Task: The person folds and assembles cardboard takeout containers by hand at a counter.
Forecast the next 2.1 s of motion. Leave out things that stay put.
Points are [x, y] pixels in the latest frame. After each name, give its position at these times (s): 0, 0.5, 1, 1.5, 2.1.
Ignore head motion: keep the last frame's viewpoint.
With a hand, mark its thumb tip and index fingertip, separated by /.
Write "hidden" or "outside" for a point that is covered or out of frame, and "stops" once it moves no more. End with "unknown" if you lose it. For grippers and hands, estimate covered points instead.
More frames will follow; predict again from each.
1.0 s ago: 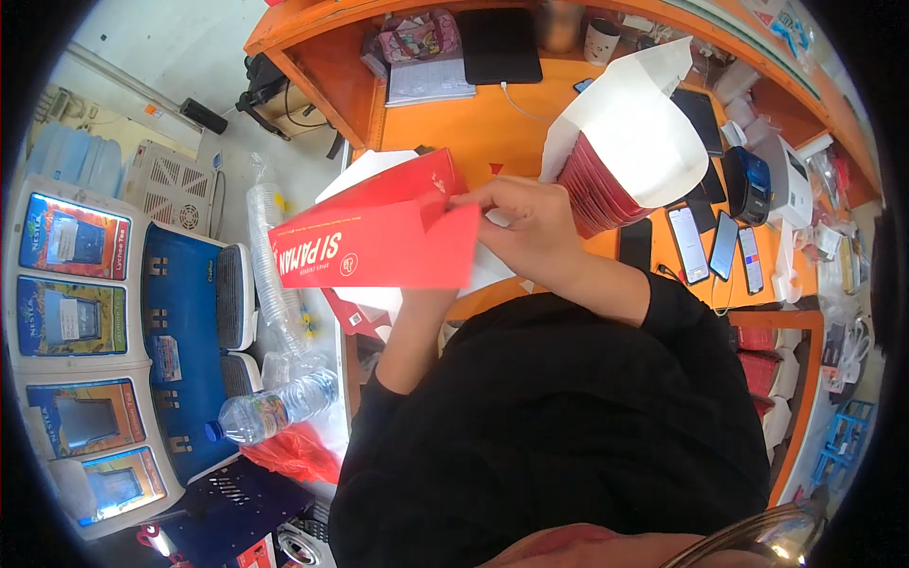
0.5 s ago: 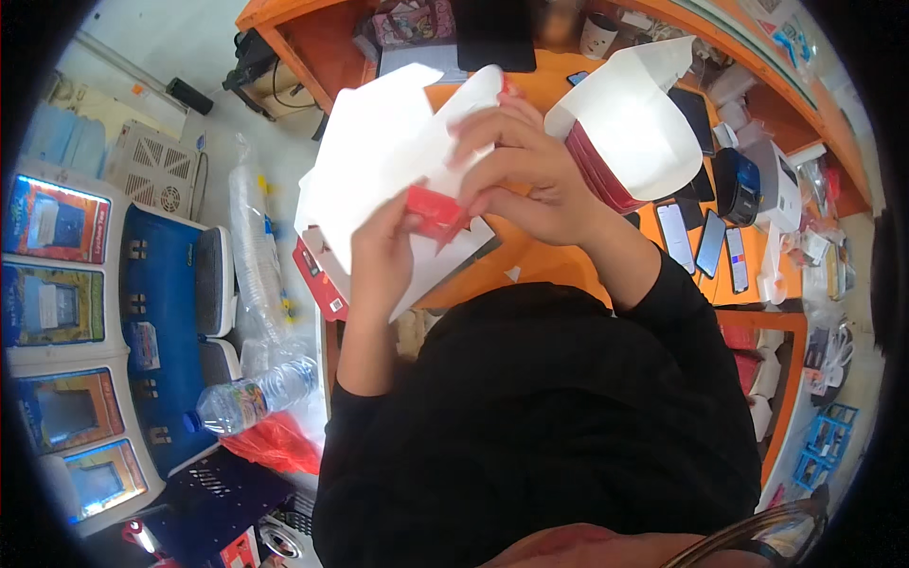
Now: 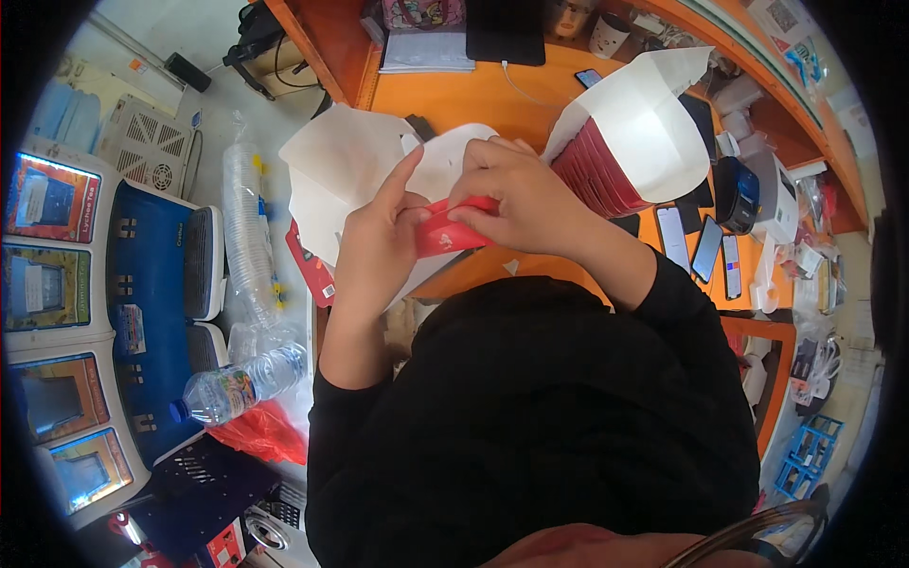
red and white cardboard takeout box: [433, 192] [421, 181] [444, 188] [764, 190] [653, 113]
left hand: [417, 217]/[418, 158] [480, 243]/[386, 169] [487, 237]/[415, 183] [524, 196]/[437, 131] [613, 196]/[615, 184]
right hand: [459, 213]/[462, 204] [447, 184]/[443, 194] [449, 199]/[437, 205] [825, 251]/[805, 189] [635, 144]/[639, 136]

